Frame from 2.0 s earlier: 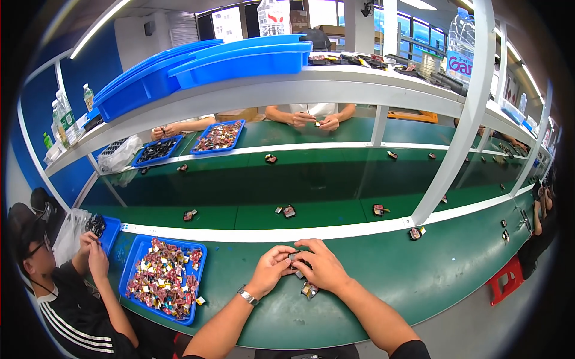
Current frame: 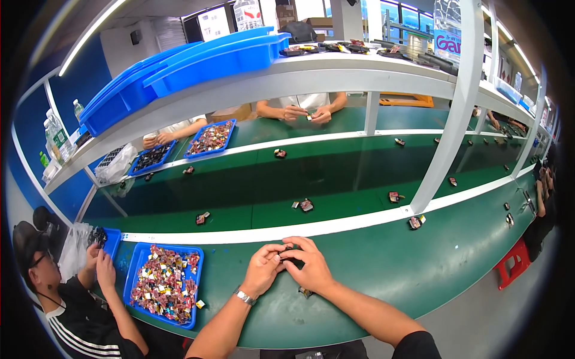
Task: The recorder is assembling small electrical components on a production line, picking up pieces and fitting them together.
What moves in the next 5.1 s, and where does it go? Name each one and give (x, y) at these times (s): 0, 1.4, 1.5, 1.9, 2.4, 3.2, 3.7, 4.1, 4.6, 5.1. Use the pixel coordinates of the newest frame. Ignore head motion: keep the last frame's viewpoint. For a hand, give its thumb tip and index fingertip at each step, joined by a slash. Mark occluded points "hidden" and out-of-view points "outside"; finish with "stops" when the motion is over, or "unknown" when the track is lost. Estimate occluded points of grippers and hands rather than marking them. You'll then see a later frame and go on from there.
small black casing with red circuit board: (289, 256) (270, 261) (272, 262) (275, 264) (284, 237) (284, 215) stops
small black casing with red circuit board: (305, 206) (305, 206) (305, 206) (305, 206) (305, 206) (329, 202) (243, 269) (254, 261) (254, 261) (259, 264)
left hand: (279, 256)/(283, 249) (284, 255)/(288, 248) (285, 255)/(289, 248) (284, 254)/(288, 250) (282, 252)/(281, 239) (287, 253)/(292, 248) (289, 258)/(300, 252) (291, 262)/(298, 252) (292, 268)/(297, 252) (291, 267)/(296, 254)
right hand: (287, 263)/(283, 255) (295, 260)/(289, 255) (295, 259)/(289, 254) (292, 257)/(291, 251) (300, 230)/(303, 226) (338, 209)/(348, 195) (305, 273)/(296, 246) (302, 270)/(298, 264) stops

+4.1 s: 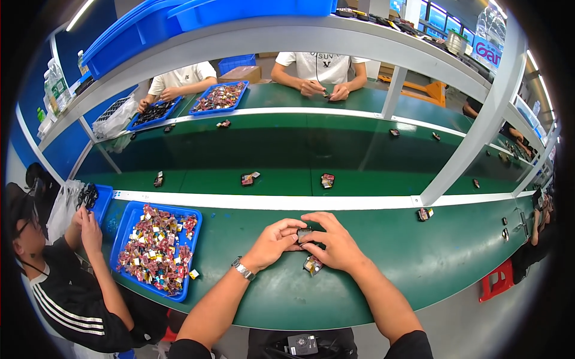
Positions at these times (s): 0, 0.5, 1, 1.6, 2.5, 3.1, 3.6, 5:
small black casing with red circuit board: (304, 236) (307, 236) (311, 240) (317, 234) (318, 232) (319, 232) (306, 234) (307, 233)

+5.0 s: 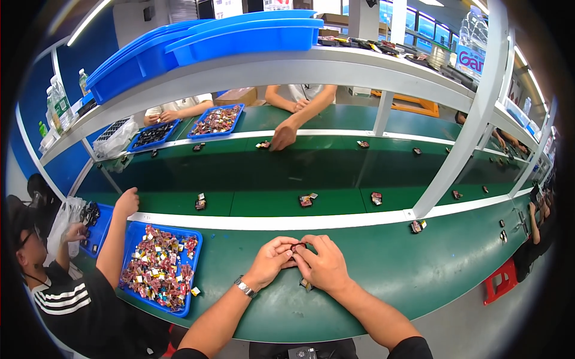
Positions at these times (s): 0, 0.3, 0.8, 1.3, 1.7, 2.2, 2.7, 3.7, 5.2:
small black casing with red circuit board: (296, 250) (303, 250) (312, 246) (334, 213) (357, 208) (392, 199) stops
small black casing with red circuit board: (305, 201) (305, 201) (305, 201) (305, 201) (323, 199) (292, 262) (292, 254) (296, 253) (298, 249)
left hand: (292, 251)/(297, 243) (290, 251)/(295, 242) (289, 251)/(294, 241) (289, 245)/(290, 229) (293, 248)/(299, 241) (284, 240)/(298, 243) (289, 246)/(297, 238) (294, 252)/(299, 241) (288, 248)/(291, 240)
right hand: (302, 255)/(301, 249) (301, 254)/(301, 249) (300, 253)/(301, 247) (331, 214)/(334, 206) (325, 204)/(338, 199) (306, 263)/(302, 244) (302, 256)/(298, 246) (302, 255)/(303, 251) (296, 258)/(294, 250)

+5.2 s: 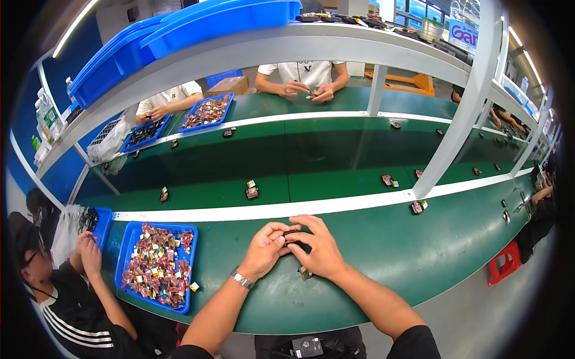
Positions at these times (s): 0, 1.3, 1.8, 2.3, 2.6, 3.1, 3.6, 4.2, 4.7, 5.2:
small black casing with red circuit board: (288, 239) (286, 235) (286, 236) (287, 236) (287, 236) (288, 239) (288, 239) (329, 178) (342, 180) (342, 180)
small black casing with red circuit board: (252, 192) (252, 192) (252, 192) (252, 192) (252, 192) (252, 192) (252, 192) (252, 192) (288, 193) (277, 246)
right hand: (292, 247)/(289, 239) (296, 242)/(293, 235) (298, 242)/(294, 236) (299, 241)/(296, 236) (299, 239)/(296, 235) (295, 238)/(296, 229) (300, 234)/(299, 227) (334, 173)/(343, 167) (307, 203)/(317, 181) (303, 250)/(289, 226)

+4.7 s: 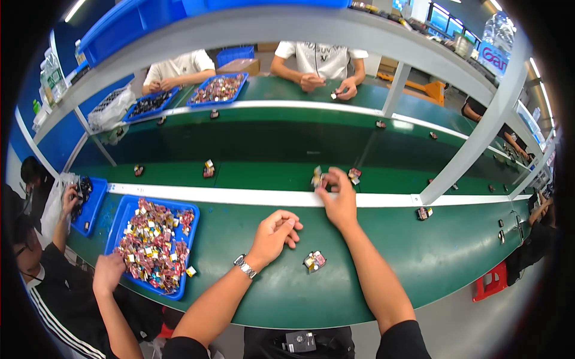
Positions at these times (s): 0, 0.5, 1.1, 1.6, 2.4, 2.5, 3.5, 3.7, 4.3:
small black casing with red circuit board: (320, 181) (305, 237) (308, 229) (310, 231) (310, 230) (310, 230) (307, 228) stops
left hand: (293, 221)/(298, 221) (292, 224)/(305, 222) (294, 227)/(301, 219) (298, 235)/(304, 221) (292, 229)/(300, 221) stops
right hand: (318, 194)/(330, 173) (310, 242)/(301, 215) (306, 240)/(305, 235) (306, 238)/(305, 235) (301, 237)/(299, 230) (301, 237)/(299, 230) (298, 237)/(296, 229) (299, 236)/(298, 227) (304, 234)/(302, 226)

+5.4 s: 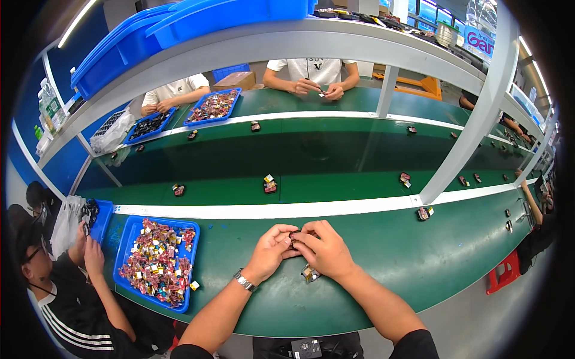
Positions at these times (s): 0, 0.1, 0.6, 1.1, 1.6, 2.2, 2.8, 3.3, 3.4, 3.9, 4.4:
small black casing with red circuit board: (295, 241) (298, 242) (298, 244) (300, 245) (329, 186) (344, 181) stops
small black casing with red circuit board: (270, 186) (270, 186) (270, 186) (270, 186) (270, 186) (284, 187) (280, 253) (288, 244) stops
left hand: (290, 238)/(295, 230) (290, 238)/(296, 230) (294, 239)/(297, 233) (294, 246)/(297, 233) (285, 233)/(285, 220) (287, 231)/(290, 228) (291, 238)/(302, 231) stops
right hand: (302, 244)/(299, 237) (302, 245)/(299, 237) (302, 239)/(303, 232) (301, 242)/(300, 233) (339, 182)/(344, 177) (297, 191)/(310, 177) (306, 245)/(301, 227) (302, 240)/(306, 228) (301, 241)/(305, 229) (305, 243)/(305, 237) (305, 246)/(304, 241)

